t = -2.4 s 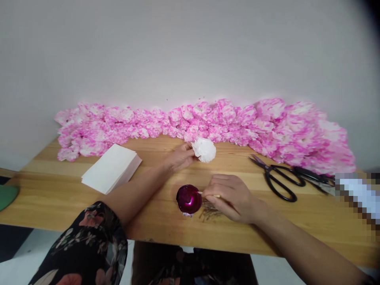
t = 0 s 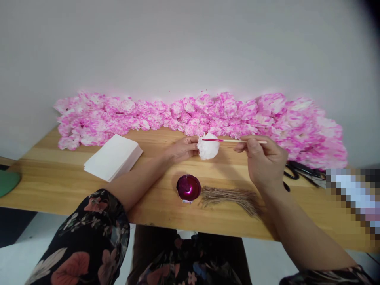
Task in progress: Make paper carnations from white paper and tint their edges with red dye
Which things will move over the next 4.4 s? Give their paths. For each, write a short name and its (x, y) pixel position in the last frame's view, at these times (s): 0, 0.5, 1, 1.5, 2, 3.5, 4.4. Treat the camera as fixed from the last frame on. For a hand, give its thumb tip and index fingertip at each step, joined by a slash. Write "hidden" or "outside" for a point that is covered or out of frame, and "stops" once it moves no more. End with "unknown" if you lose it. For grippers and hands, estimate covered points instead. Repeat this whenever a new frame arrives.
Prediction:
thin wooden stick with red tip: (235, 141) (240, 140) (232, 145) (236, 145) (229, 146) (232, 147) (226, 181)
right hand: (248, 140)/(242, 138) (254, 140)/(248, 138) (239, 147)/(238, 143) (247, 144)/(242, 142) (239, 146)/(235, 143) (244, 142)/(237, 143) (239, 180)/(226, 182)

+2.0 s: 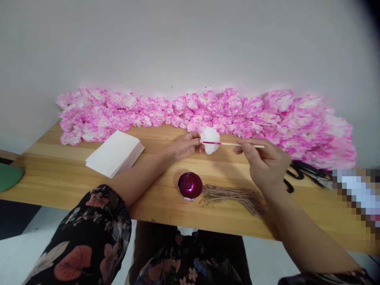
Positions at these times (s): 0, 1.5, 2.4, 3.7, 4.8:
thin wooden stick with red tip: (233, 144) (236, 145) (230, 180) hidden (246, 145)
right hand: (243, 144)/(240, 141) (249, 140)/(242, 141) (244, 179)/(230, 181) unknown

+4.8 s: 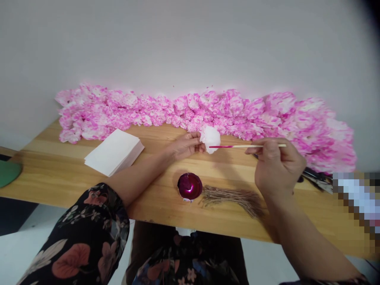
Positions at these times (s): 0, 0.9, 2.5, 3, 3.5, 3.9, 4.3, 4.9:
thin wooden stick with red tip: (247, 146) (241, 148) (239, 146) (245, 144) (240, 144) (234, 164) (202, 183) (217, 165)
right hand: (266, 140)/(256, 142) (258, 140)/(248, 143) (255, 138)/(247, 142) (266, 136)/(254, 141) (260, 139)/(247, 141) (255, 160)/(239, 163) (205, 191)/(203, 191) (228, 153)/(221, 161)

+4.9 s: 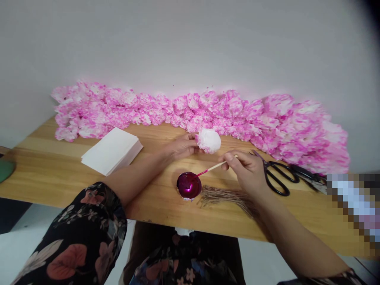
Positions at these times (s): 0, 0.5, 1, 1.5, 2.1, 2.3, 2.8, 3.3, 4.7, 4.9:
thin wooden stick with red tip: (216, 165) (247, 143) (243, 142) (246, 141) (248, 141) (246, 142) (245, 144) (245, 143) (240, 145) (245, 146)
right hand: (228, 153)/(220, 161) (266, 138)/(259, 141) (256, 143)/(251, 141) (261, 141)/(254, 139) (265, 139)/(257, 139) (261, 140)/(254, 140) (263, 139)/(254, 140) (265, 137)/(254, 140) (257, 136)/(248, 141) (264, 135)/(252, 141)

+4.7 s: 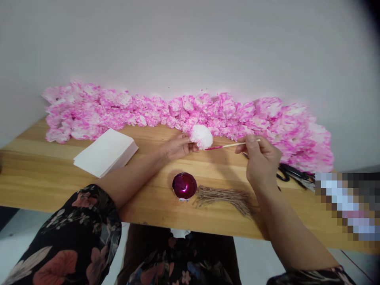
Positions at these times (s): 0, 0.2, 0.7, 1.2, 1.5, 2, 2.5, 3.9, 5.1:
white paper carnation: (201, 137) (201, 138) (201, 139) (203, 142) (203, 143) (204, 143) (203, 141) (205, 143) (207, 148)
thin wooden stick with red tip: (233, 145) (238, 146) (236, 143) (235, 142) (233, 141) (200, 186) (211, 168) (236, 143) (239, 137)
left hand: (197, 139)/(196, 138) (198, 139)/(197, 138) (199, 140)/(197, 140) (199, 143)/(196, 142) (199, 144)/(194, 142) (199, 144)/(197, 142) (199, 141)/(198, 139) (200, 144)/(200, 143) (206, 147)/(203, 148)
right hand: (249, 136)/(240, 141) (255, 136)/(244, 142) (254, 135)/(244, 140) (256, 135)/(245, 139) (254, 135)/(244, 139) (206, 195)/(201, 194) (221, 161)/(213, 168) (255, 139)/(245, 141) (253, 130)/(246, 134)

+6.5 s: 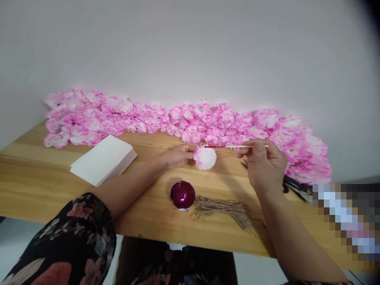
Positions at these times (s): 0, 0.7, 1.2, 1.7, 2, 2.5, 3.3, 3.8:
white paper carnation: (205, 158) (204, 155) (204, 155) (205, 156) (205, 156) (204, 155) (202, 152) (201, 150)
thin wooden stick with red tip: (236, 146) (202, 192) (208, 177) (248, 147) (239, 149) (236, 147) (230, 151) (234, 151)
left hand: (204, 158)/(201, 156) (201, 154)/(199, 155) (202, 155)/(199, 155) (203, 155)/(199, 156) (203, 156)/(201, 155) (201, 154)/(201, 153) (200, 152)/(200, 151) (199, 150)/(199, 149)
right hand: (253, 142)/(245, 144) (206, 198)/(202, 200) (220, 164)/(213, 173) (267, 146)/(259, 147) (257, 146)/(246, 147) (256, 143)/(245, 146) (251, 143)/(241, 148) (256, 142)/(244, 148)

